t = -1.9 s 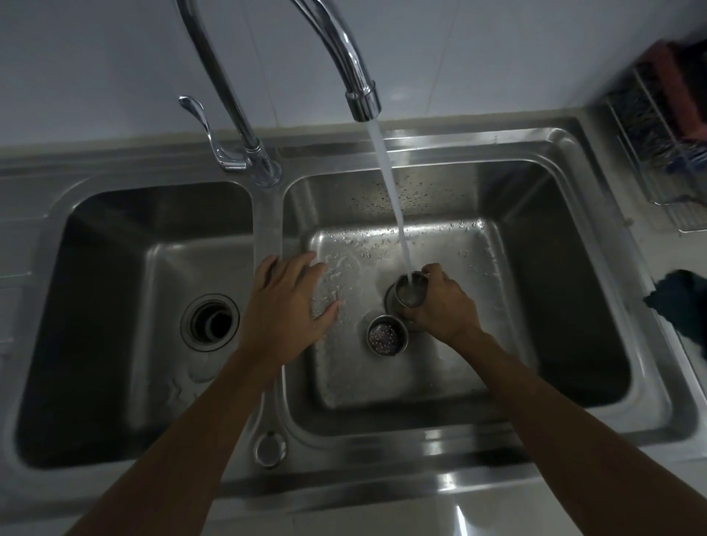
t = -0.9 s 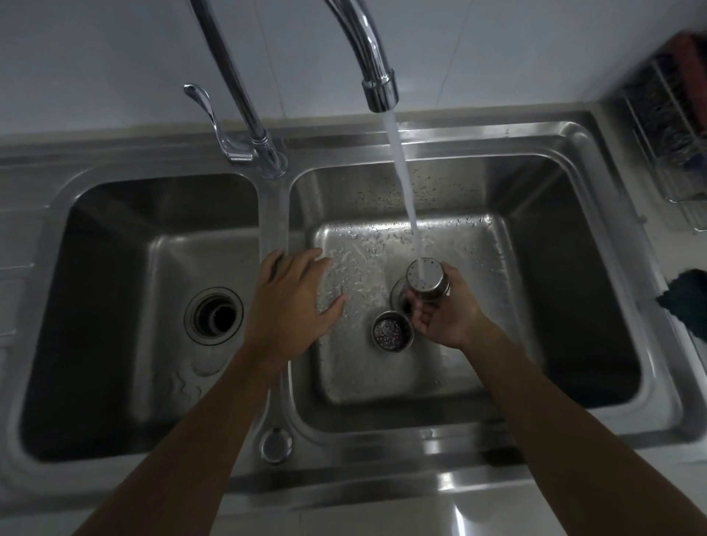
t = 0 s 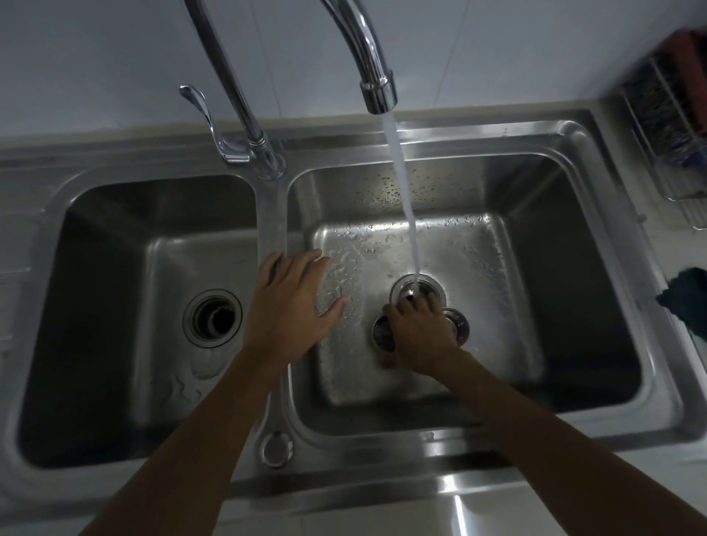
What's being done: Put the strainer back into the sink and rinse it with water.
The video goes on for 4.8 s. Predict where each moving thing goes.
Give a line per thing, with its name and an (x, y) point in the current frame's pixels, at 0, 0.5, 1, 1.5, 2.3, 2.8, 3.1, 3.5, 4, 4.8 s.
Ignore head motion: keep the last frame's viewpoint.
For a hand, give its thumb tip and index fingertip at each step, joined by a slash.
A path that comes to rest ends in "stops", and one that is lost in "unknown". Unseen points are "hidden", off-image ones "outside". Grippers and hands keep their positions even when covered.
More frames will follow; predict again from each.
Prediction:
round metal sink strainer: (387, 333) (413, 290) (415, 287) (413, 284) (408, 293) (420, 279) (390, 300) (382, 333) stops
left hand: (342, 296)/(323, 260) (341, 296)/(322, 260) (340, 295)/(322, 260) (340, 295)/(322, 260) (341, 295)/(323, 261) (341, 295)/(322, 261) (340, 295)/(322, 262) (340, 294)/(323, 261) (336, 291)/(319, 253) (190, 83)/(196, 87)
right hand: (384, 362)/(391, 307) (401, 306)/(429, 277) (402, 306)/(429, 273) (401, 300)/(428, 268) (413, 277)/(394, 293) (426, 269)/(401, 276) (377, 302)/(391, 296) (379, 359)/(388, 308) (357, 324)/(372, 284) (272, 151)/(264, 140)

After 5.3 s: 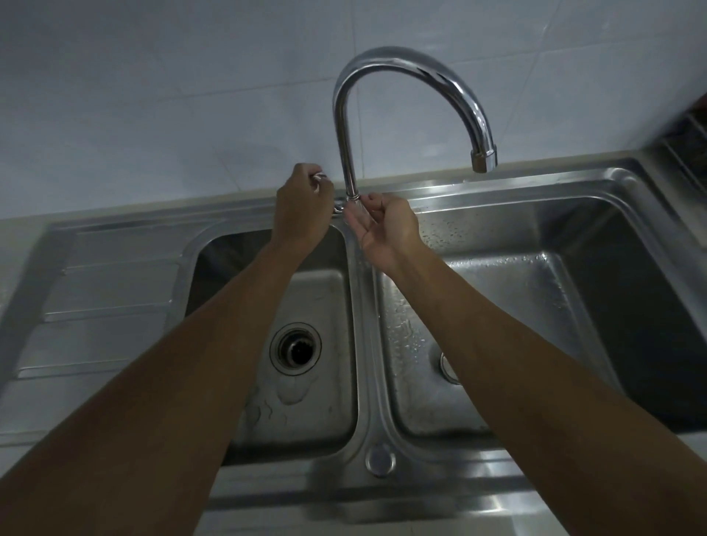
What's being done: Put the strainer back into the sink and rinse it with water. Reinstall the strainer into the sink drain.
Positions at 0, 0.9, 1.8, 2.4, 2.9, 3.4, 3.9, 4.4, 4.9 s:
round metal sink strainer: (526, 353) (526, 353) (501, 333) (481, 335) stops
round metal sink strainer: (450, 366) (450, 366) (450, 366) (450, 366) (450, 374) (482, 318) (352, 276) (302, 350) (302, 352)
left hand: (322, 176)/(318, 167) (517, 358)/(486, 297) (505, 366)/(469, 318) (485, 369)/(446, 321) (475, 391)/(436, 337) (508, 353)/(462, 297) (322, 336)/(277, 290) (284, 364)/(247, 326) (282, 365)/(250, 327)
right hand: (366, 209)/(361, 199) (513, 333)/(511, 307) (499, 352)/(499, 311) (488, 357)/(484, 314) (469, 391)/(454, 343) (487, 343)/(485, 294) (339, 308)/(353, 255) (285, 368)/(297, 327) (286, 370)/(297, 329)

